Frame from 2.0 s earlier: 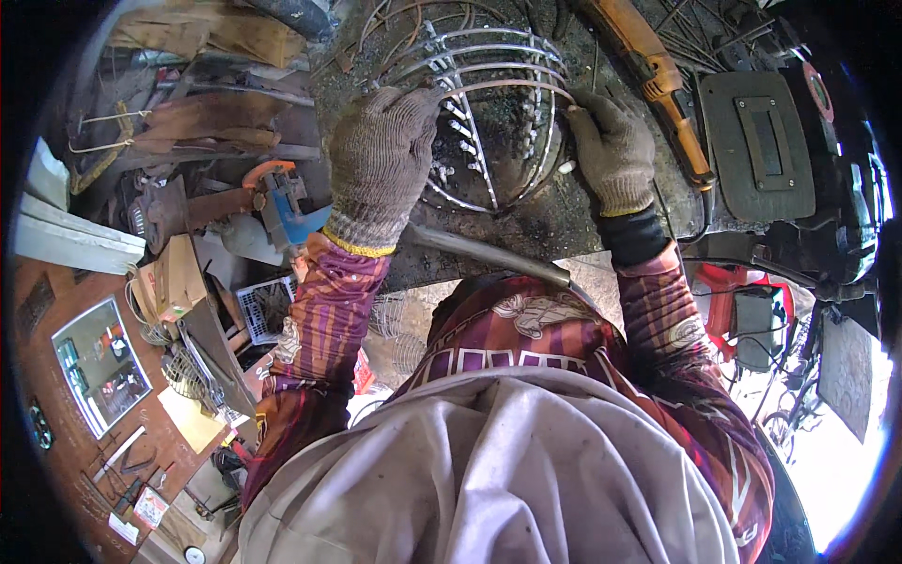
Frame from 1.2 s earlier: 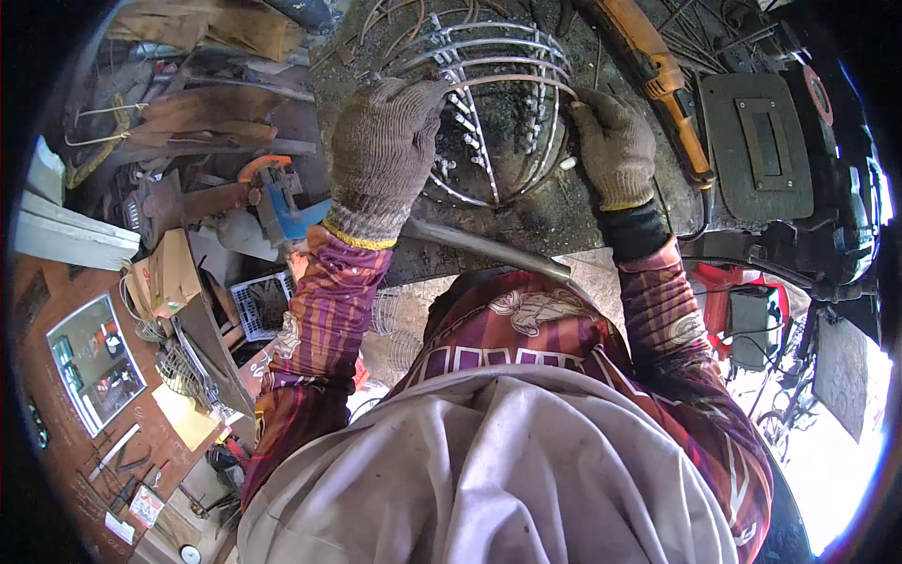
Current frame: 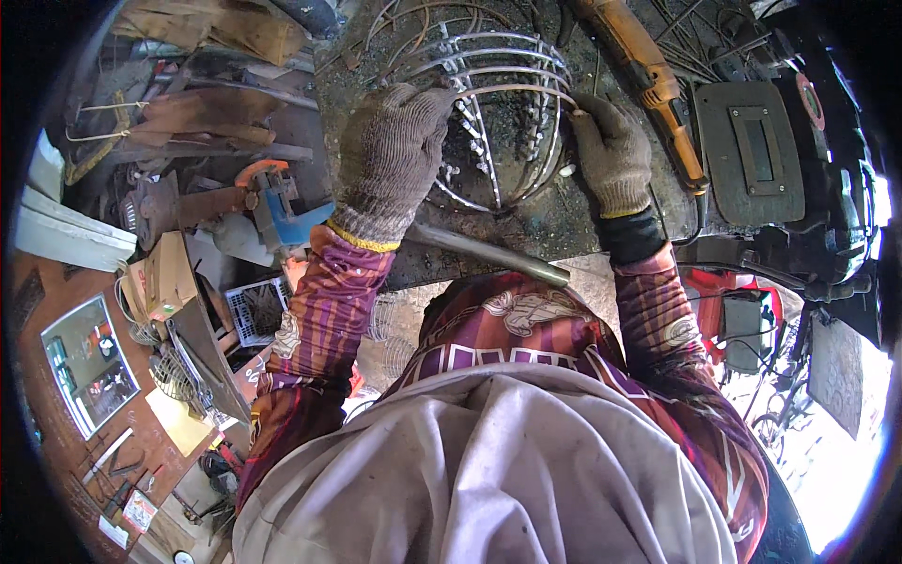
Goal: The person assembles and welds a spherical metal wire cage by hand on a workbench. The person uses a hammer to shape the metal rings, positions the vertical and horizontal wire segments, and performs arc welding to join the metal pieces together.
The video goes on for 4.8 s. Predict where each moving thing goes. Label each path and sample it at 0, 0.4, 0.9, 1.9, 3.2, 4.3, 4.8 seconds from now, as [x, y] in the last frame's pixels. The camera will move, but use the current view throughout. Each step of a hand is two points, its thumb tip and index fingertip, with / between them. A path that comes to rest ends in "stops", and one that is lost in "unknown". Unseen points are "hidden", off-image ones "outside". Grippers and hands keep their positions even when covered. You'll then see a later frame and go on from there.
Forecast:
left hand: [440, 118]/[447, 94] [437, 126]/[450, 93] [432, 126]/[446, 94] [437, 119]/[448, 93] [384, 119]/[373, 100] [431, 118]/[445, 88] [434, 109]/[439, 88]
right hand: [579, 114]/[581, 103] [550, 99]/[552, 80] [515, 92]/[515, 74] [511, 93]/[514, 78] [494, 92]/[507, 82] [581, 58]/[585, 43] [682, 210]/[689, 193]

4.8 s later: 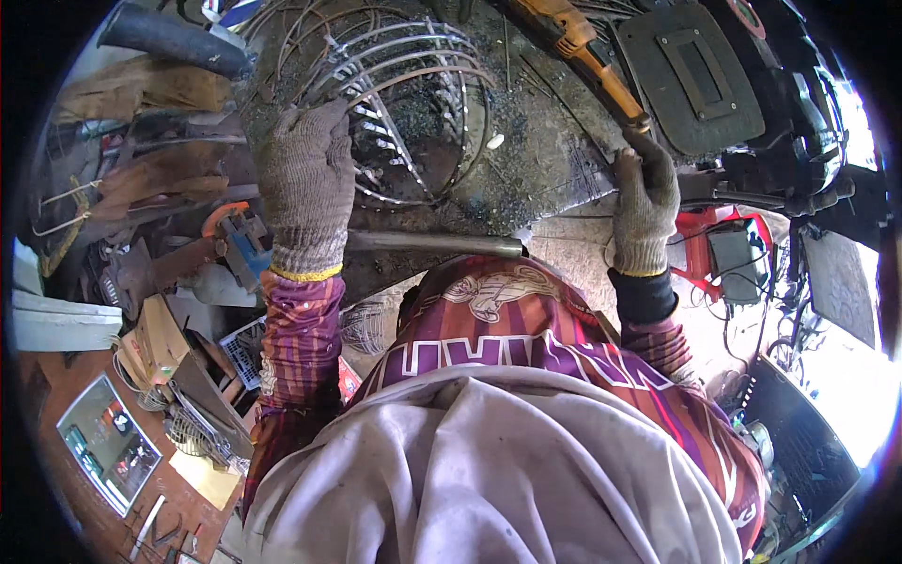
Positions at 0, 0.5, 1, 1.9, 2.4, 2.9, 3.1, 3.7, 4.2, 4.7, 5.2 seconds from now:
welding electrode holder with cable: [825, 197] [825, 197] [825, 197] [817, 193] [815, 192] [850, 240] [856, 240] [851, 230] [819, 187] [808, 177] [815, 188]
left hand: [341, 122]/[340, 100] [338, 121]/[338, 104] [340, 131]/[339, 105] [317, 132]/[316, 117] [341, 122]/[339, 107] [340, 122]/[339, 106] [343, 123]/[346, 108] [321, 120]/[321, 101] [287, 128]/[286, 112] [276, 118]/[269, 109] [301, 132]/[296, 119]
right hand: [626, 151]/[630, 133] [679, 191]/[685, 184] [757, 232]/[760, 223] [779, 194]/[778, 179] [794, 187]/[787, 178] [829, 239]/[824, 229] [836, 252]/[834, 237] [826, 233]/[825, 218] [802, 188]/[802, 173] [767, 178]/[771, 162] [796, 195]/[789, 183]

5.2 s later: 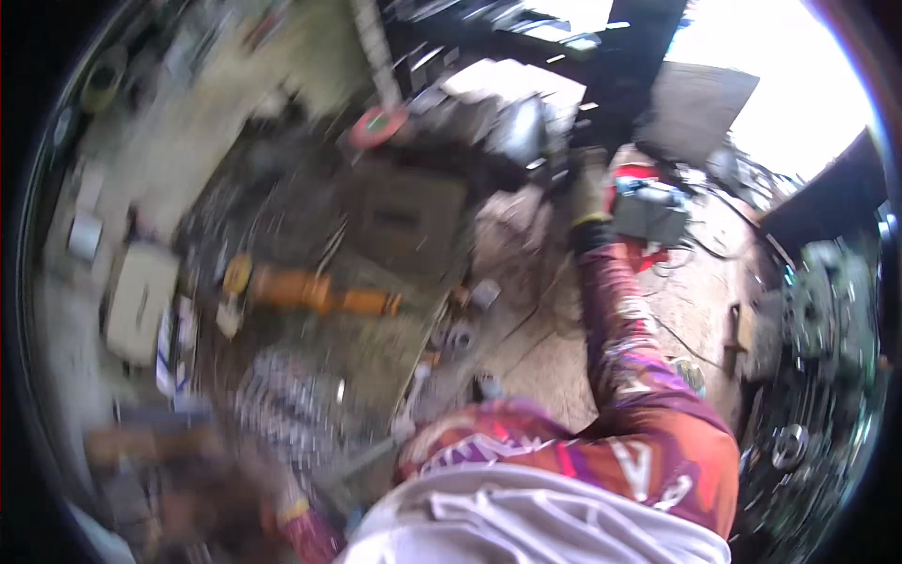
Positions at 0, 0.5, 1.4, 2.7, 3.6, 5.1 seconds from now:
curved rusty metal rod: hidden [270, 400] [246, 403] outside [268, 400] [268, 398]
left hand: [261, 441]/[254, 435] [264, 432]/[256, 425] [252, 472]/[249, 467] outside [268, 457]/[258, 449] [287, 467]/[281, 460]
right hand: [569, 157]/[562, 154] [327, 363]/[308, 345] [299, 372]/[298, 364] [463, 517]/[475, 511] [300, 361]/[298, 354] [301, 339]/[290, 329]

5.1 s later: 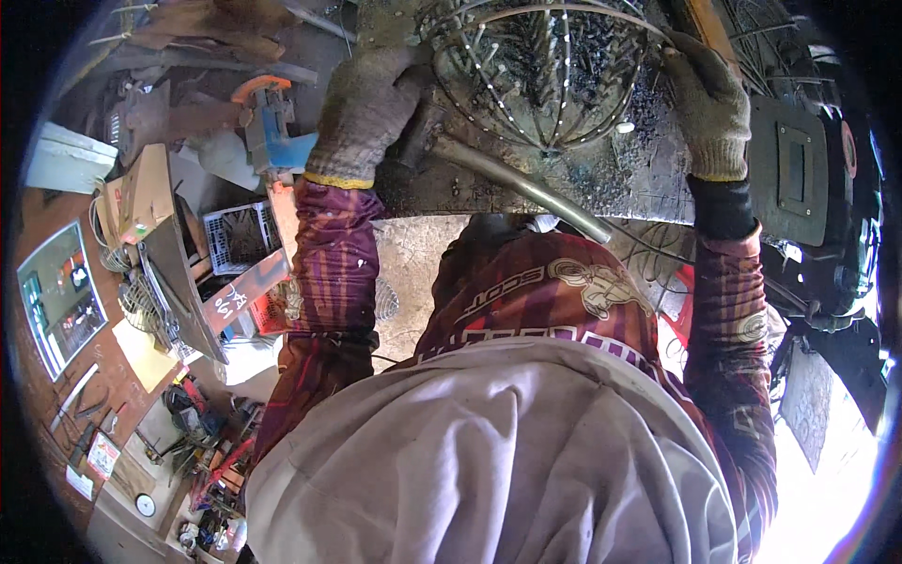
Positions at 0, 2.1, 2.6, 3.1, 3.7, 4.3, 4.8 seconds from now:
left hand: [418, 74]/[416, 59] [421, 64]/[422, 47] [448, 58]/[434, 45] [438, 58]/[429, 43] [441, 60]/[424, 52] [428, 65]/[424, 49] [432, 64]/[421, 53]
right hand: [672, 56]/[672, 35] [688, 63]/[689, 45] [685, 58]/[685, 41] [674, 57]/[674, 41] [674, 63]/[673, 45] [669, 58]/[669, 40] [661, 61]/[660, 45]

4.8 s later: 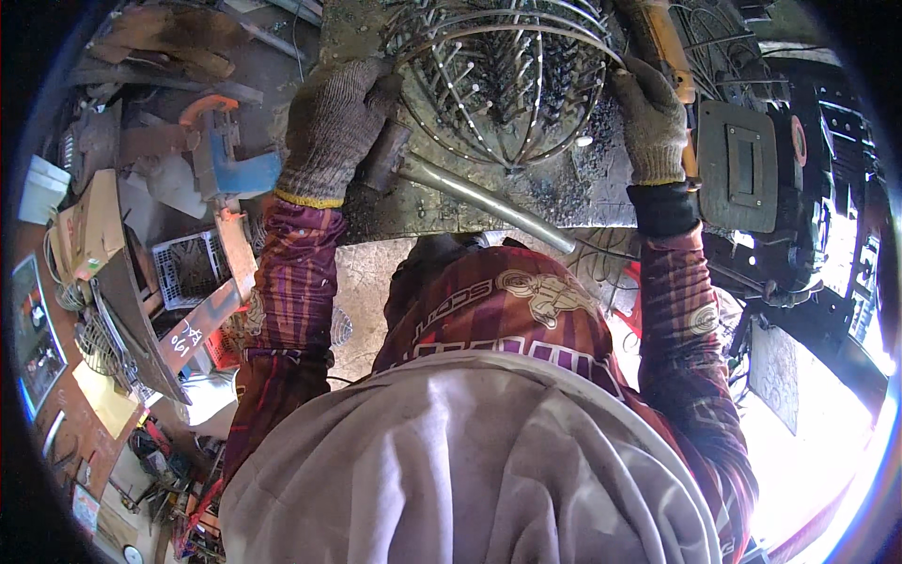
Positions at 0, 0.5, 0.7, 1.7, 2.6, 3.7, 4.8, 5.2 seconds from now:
curved rusty metal rod: [505, 27] [503, 24] [504, 27] [525, 29] [556, 34] [555, 34] [543, 33] [551, 36]
small white chalk piece: [584, 141] [584, 141] [584, 141] [584, 141] [583, 138] [608, 124] [597, 72] [598, 150]
left hand: [393, 82]/[381, 70] [385, 82]/[378, 69] [384, 82]/[375, 70] [494, 37]/[490, 12] [486, 34]/[488, 17] [483, 36]/[488, 17] [491, 40]/[499, 19] [485, 43]/[491, 21]
right hand: [617, 73]/[615, 58] [612, 74]/[610, 59] [607, 76]/[604, 61] [602, 76]/[600, 63] [587, 143]/[583, 122] [603, 128]/[598, 126] [592, 87]/[597, 80] [592, 157]/[596, 151]

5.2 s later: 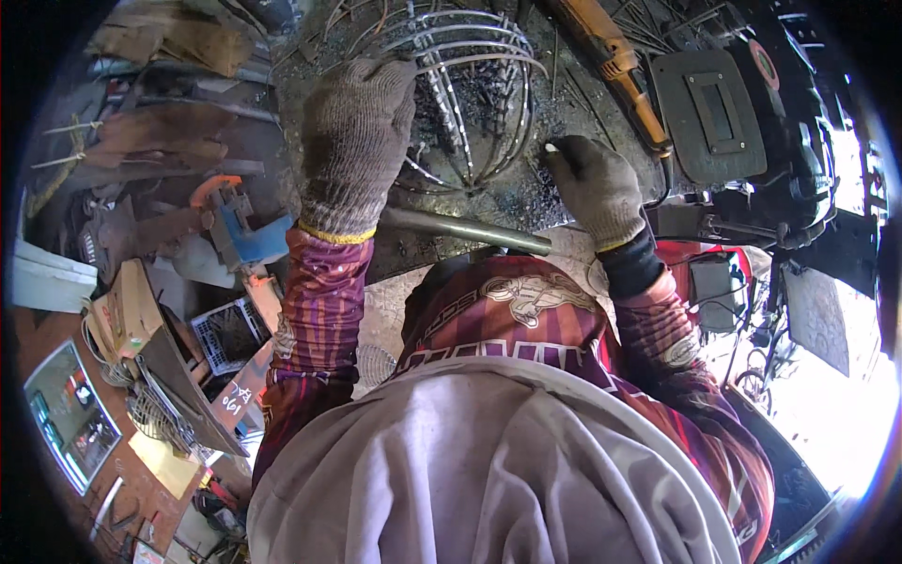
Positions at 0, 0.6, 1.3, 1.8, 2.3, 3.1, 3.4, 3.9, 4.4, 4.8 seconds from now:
curved rusty metal rod: [464, 59] [469, 56] [473, 58] [440, 42] [448, 46] [463, 55] [451, 62] [463, 66] stops
welding electrode holder with cable: [809, 231] [809, 231] [809, 231] [809, 231] [790, 202] [798, 67] [679, 3] [591, 17] [566, 23] [551, 28]
left hand: [408, 88]/[406, 67] [407, 83]/[403, 66] [411, 86]/[412, 65] [367, 81]/[359, 65] [345, 83]/[336, 66] [408, 78]/[406, 60] [407, 89]/[407, 70] [399, 97]/[411, 68] stops
right hand: [552, 156]/[557, 148] [589, 171]/[608, 146] [670, 216]/[684, 205] [767, 272]/[768, 277] [781, 215]/[770, 196] [820, 149]/[806, 105] [699, 64]/[690, 33] [645, 94]/[637, 27] [646, 109]/[633, 43] [639, 119]/[624, 48]

